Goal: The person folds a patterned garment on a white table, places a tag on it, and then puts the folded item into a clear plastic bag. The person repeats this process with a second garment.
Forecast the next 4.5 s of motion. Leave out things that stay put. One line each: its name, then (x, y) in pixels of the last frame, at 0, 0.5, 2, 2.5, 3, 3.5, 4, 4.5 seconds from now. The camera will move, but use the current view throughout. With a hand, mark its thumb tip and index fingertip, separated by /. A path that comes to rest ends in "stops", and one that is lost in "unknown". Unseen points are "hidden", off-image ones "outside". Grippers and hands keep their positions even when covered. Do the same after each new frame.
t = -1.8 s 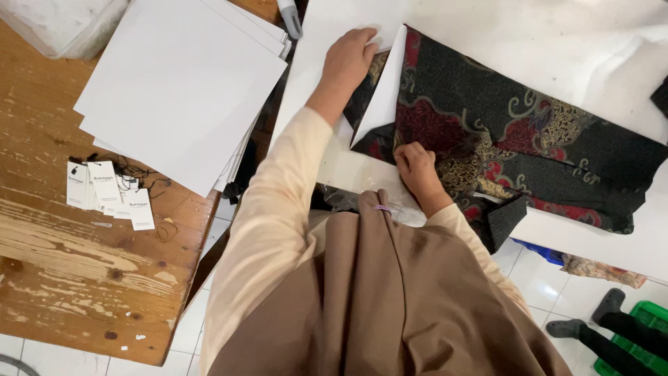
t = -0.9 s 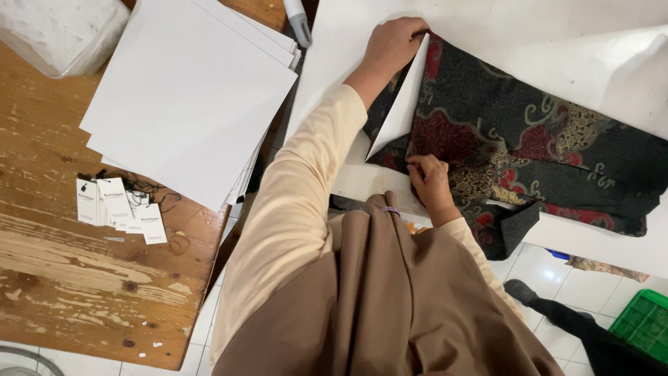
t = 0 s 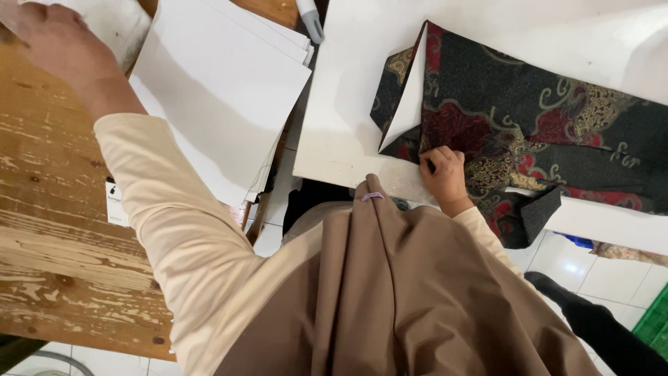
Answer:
dark patterned batik shirt: (517, 125) (542, 119) (506, 148) (493, 147) (485, 141) (503, 140) (527, 114) (504, 107)
white paper insert sheet: (407, 102) (407, 102) (424, 56) (421, 85) (411, 85) (415, 37) stops
small clear plastic clip: hidden (425, 135) (424, 117) (429, 114) (429, 114) hidden hidden hidden
left hand: (62, 14)/(62, 15) (410, 139)/(412, 132) (418, 106)/(421, 110) (397, 95)/(388, 90) (377, 82)/(371, 84) (413, 146)/(448, 118) (410, 116)/(415, 63) outside
right hand: (423, 160)/(423, 157) (436, 138)/(440, 126) (423, 134)/(420, 121) (558, 164)/(576, 152) (547, 169)/(559, 159) (522, 217)/(531, 213) (564, 105)/(574, 90) (539, 3)/(532, 5)

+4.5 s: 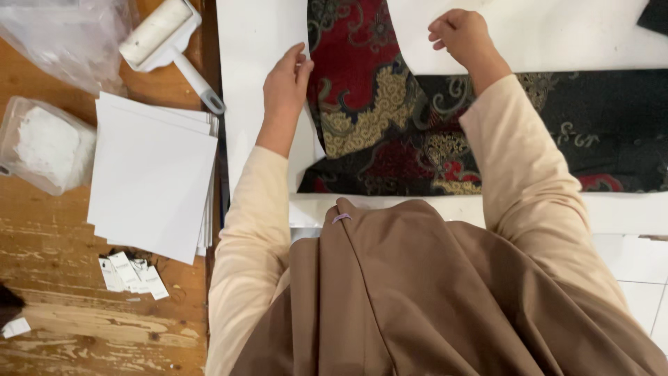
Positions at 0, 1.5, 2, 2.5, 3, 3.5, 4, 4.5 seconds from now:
dark patterned batik shirt: (438, 125) (459, 120) (434, 131) (426, 130) (447, 89) (356, 118) (345, 130) (338, 142)
left hand: (310, 64)/(298, 44) (370, 156)/(362, 124) (384, 150)/(384, 127) (393, 139)/(403, 129) (553, 75)/(551, 44) (293, 142)/(292, 124) (265, 182)/(260, 172) (267, 197)/(264, 188)
right hand: (437, 25)/(434, 26) (399, 85)/(409, 63) (581, 125)/(614, 126) (570, 137)/(619, 141) (576, 98)/(599, 82) (401, 122)/(396, 112) (387, 112)/(380, 100) (449, 153)/(474, 135)

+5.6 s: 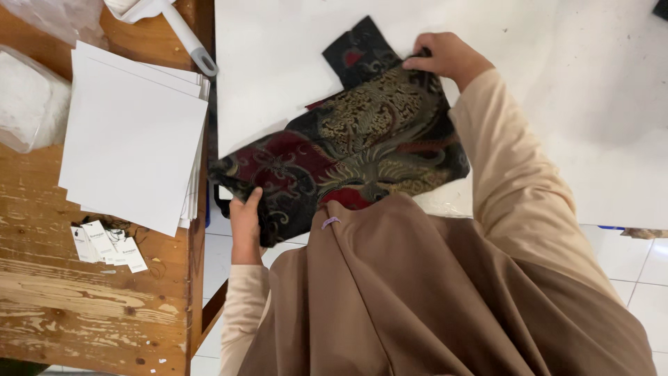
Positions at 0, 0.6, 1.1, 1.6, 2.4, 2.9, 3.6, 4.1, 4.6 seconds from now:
dark patterned batik shirt: (344, 146) (379, 77) (390, 73) outside (387, 68) (378, 74) (377, 62) (330, 73) (334, 78)
left hand: (258, 186)/(255, 177) (310, 86)/(307, 79) (337, 27)/(333, 29) outside (318, 88)/(324, 85) (324, 163)/(330, 167) (377, 107)/(376, 100) (365, 122)/(368, 107) (355, 119)/(354, 101)
right hand: (410, 63)/(420, 53) (466, 100)/(474, 104) (456, 44)/(454, 51) outside (380, 119)/(370, 102) (376, 111)/(375, 104) (375, 119)/(369, 110) (351, 146)/(337, 141) (372, 146)/(381, 119)

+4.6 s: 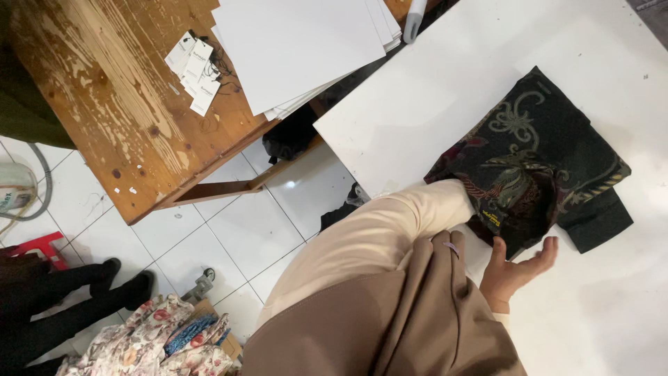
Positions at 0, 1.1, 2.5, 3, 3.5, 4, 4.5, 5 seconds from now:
dark patterned batik shirt: (527, 167) (540, 169) (540, 169) (540, 169) (540, 169) (613, 201) (630, 209) (655, 214)
small clear plastic clip: hidden hidden hidden hidden hidden hidden outside (480, 212)
left hand: (490, 201)/(505, 191) (456, 195)/(469, 187) (363, 247)/(366, 243) (315, 169)/(319, 160) (293, 32)/(294, 25) outside outside (502, 221)/(507, 219)
right hand: (498, 239)/(535, 235) (529, 239)/(537, 243) (443, 190)/(451, 174) (469, 215)/(481, 201) (506, 233)/(507, 231) (535, 253)/(530, 250) (551, 253)/(553, 252) (512, 235)/(515, 232)

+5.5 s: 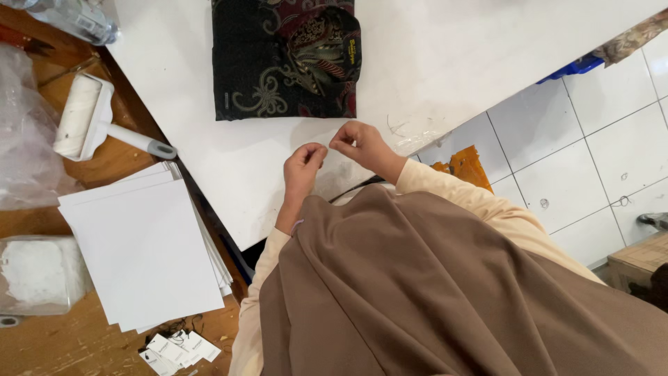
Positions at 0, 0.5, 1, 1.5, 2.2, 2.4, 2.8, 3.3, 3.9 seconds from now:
dark patterned batik shirt: (287, 57) (290, 59) (288, 62) (299, 61) (346, 29) (367, 15) outside outside outside
small clear plastic clip: (325, 149) (329, 128) (334, 108) (344, 104) (409, 42) (409, 42) hidden hidden hidden
left hand: (326, 149)/(327, 149) (322, 124)/(320, 125) (328, 115)/(325, 117) (329, 118)/(327, 110) (129, 164)/(129, 158) (56, 234)/(50, 226) (52, 241)/(53, 241) outside (307, 136)/(281, 91)
right hand: (335, 146)/(339, 144) (356, 94)/(359, 99) (334, 105)/(343, 99) (343, 101)/(344, 104) (439, 48)/(450, 33) (400, 53)/(404, 31) (404, 41)/(407, 31) (395, 49)/(393, 42) (318, 132)/(312, 127)

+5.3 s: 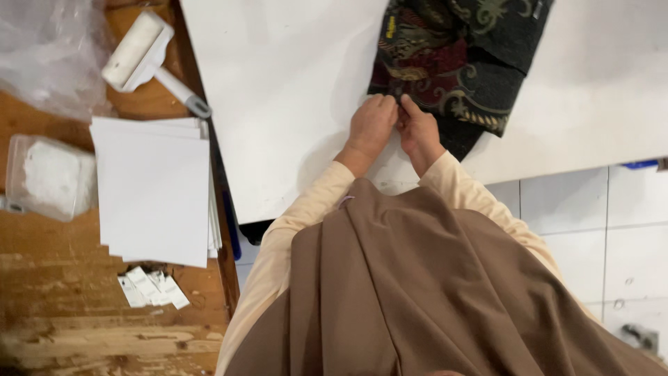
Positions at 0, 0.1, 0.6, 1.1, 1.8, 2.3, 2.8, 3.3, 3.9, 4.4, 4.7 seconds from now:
dark patterned batik shirt: (459, 57) (450, 63) (409, 83) (391, 86) (395, 86) (378, 87) (380, 77) (404, 79) (406, 67) (448, 83) (450, 97)
small clear plastic clip: (398, 102) (403, 100) (400, 93) (391, 88) (350, 33) (350, 33) (350, 33) (350, 33) (350, 33) hidden hidden
white hang tag with black string: hidden hidden hidden hidden hidden hidden (127, 302) (214, 199) (336, 55) (362, 98) hidden
left hand: (395, 112)/(391, 114) (393, 112)/(392, 111) (379, 120)/(379, 120) (365, 122)/(362, 121) (169, 310)/(159, 309) (170, 291)/(168, 291) (128, 304)/(125, 305) unknown
right hand: (407, 98)/(405, 107) (406, 97)/(402, 106) (393, 101)/(384, 109) (385, 98)/(377, 104) (407, 106)/(413, 82) (414, 96)/(405, 95) (418, 91)/(417, 94) (420, 93)/(424, 93) (415, 98)/(416, 98) (427, 111)/(425, 110) (427, 127)/(426, 124)

